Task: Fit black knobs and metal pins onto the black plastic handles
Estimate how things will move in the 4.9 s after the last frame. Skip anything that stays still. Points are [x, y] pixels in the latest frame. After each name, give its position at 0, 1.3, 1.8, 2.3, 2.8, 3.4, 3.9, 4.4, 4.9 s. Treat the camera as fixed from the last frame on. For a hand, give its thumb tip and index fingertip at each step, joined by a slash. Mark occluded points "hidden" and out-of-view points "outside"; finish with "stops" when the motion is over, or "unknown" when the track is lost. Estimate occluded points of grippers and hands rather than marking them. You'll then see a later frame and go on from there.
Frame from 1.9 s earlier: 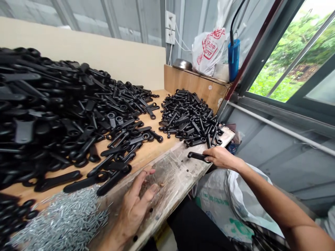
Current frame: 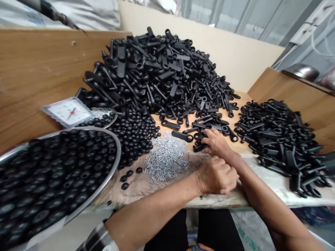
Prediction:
black plastic handle: [201, 146] hidden hidden [210, 147] [212, 136] [219, 158] [216, 160] [216, 144] [217, 146]
small black knob: hidden [135, 173] [148, 157] [235, 140] [228, 144] hidden hidden [240, 143] [230, 143]
right hand: [205, 147]/[203, 146] [142, 173]/[142, 173] [152, 161]/[149, 162] [233, 144]/[229, 139] [227, 157]/[228, 158] [232, 170]/[230, 170] [230, 169]/[226, 172] [240, 148]/[239, 141] [236, 145]/[231, 142]

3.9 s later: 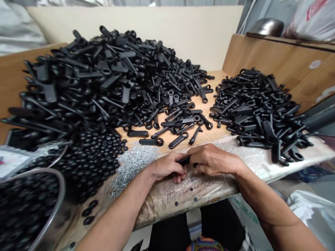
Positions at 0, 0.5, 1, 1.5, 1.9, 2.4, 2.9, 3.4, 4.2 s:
black plastic handle: [183, 161] [176, 145] [177, 146] [179, 146] [182, 145] [189, 153] hidden hidden hidden
small black knob: hidden [196, 138] [187, 140] [185, 141] [187, 142] [199, 144] hidden hidden hidden
left hand: [186, 173]/[192, 167] [184, 150]/[186, 145] [183, 150]/[186, 140] [182, 152]/[182, 139] [180, 153]/[179, 141] [193, 158]/[185, 140] [193, 161]/[189, 148] [193, 161]/[194, 154] [197, 176]/[194, 176]
right hand: [197, 167]/[195, 171] [196, 144]/[195, 136] [191, 142]/[189, 139] [189, 140]/[187, 141] [189, 140]/[188, 143] [203, 141]/[202, 144] [330, 138]/[325, 134] [260, 141]/[256, 138] [190, 138]/[188, 139]

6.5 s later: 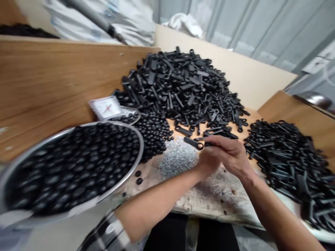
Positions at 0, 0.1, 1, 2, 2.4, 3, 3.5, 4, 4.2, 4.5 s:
black plastic handle: hidden [217, 145] [216, 146] [221, 151] [221, 152] [222, 154] [226, 161] [231, 169] [230, 168] [234, 172]
small black knob: hidden [232, 144] [230, 149] [233, 152] [232, 154] [231, 154] [236, 165] [240, 177] [240, 175] [243, 179]
right hand: [208, 149]/[203, 143] [234, 148]/[231, 140] [227, 159]/[225, 157] [233, 156]/[229, 150] [231, 158]/[228, 152] [232, 158]/[227, 156] [252, 167]/[238, 150] [266, 173]/[259, 166] [256, 179]/[251, 172] [252, 187]/[245, 174]

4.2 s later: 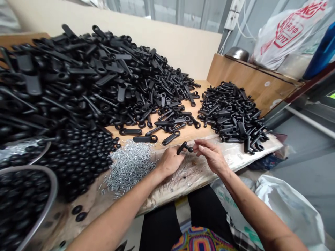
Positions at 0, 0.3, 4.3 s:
left hand: [184, 155]/[189, 153] [187, 153]/[188, 151] [206, 150]/[204, 152]
right hand: [201, 148]/[197, 143] [195, 158]/[190, 148] [217, 141]/[215, 137]

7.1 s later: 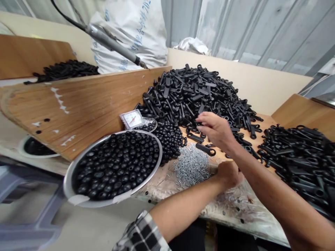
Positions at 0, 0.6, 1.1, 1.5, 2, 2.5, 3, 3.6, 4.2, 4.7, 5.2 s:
black plastic handle: hidden [233, 159] [233, 162] [234, 161] [236, 158] [235, 158] [238, 162] [237, 162] [240, 167] [273, 208] [280, 205]
small black knob: [199, 124] [225, 146] [243, 161] [247, 158] [247, 158] [245, 158] [246, 162] [246, 163] [250, 172] hidden hidden
left hand: [243, 167]/[243, 168] [245, 158]/[242, 159] [242, 158]/[238, 161] [244, 159]/[239, 161] [238, 163]/[239, 163] [234, 162]/[236, 161] [234, 164]/[235, 155] [234, 165]/[237, 161] [245, 173]/[247, 171] [263, 202]/[264, 194] unknown
right hand: [202, 127]/[195, 124] [249, 164]/[255, 148] [244, 163]/[242, 163] [248, 161]/[243, 159] [250, 160]/[245, 156] [249, 159]/[243, 158] [250, 162]/[246, 163] [248, 160]/[247, 167] [284, 159]/[266, 157] outside [311, 200]/[301, 181]

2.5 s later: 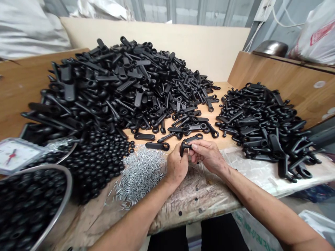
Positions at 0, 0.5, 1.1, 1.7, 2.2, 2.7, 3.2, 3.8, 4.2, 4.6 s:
black plastic handle: [182, 149] [187, 151] [187, 151] [192, 155] [226, 184] [230, 180] [235, 176] [308, 130] hidden hidden
small black knob: [190, 146] [192, 150] [193, 151] [202, 156] hidden hidden hidden hidden hidden hidden
left hand: [185, 151]/[188, 149] [186, 154]/[186, 142] [187, 155]/[190, 148] [197, 160]/[200, 156] [217, 183]/[218, 173] unknown
right hand: [193, 147]/[189, 147] [195, 149]/[192, 151] [194, 147]/[195, 154] [221, 135]/[210, 136] [327, 212]/[269, 141] [247, 174]/[239, 154] [245, 201]/[238, 181] [309, 133]/[310, 130] [328, 147]/[319, 140] [210, 145]/[205, 141]

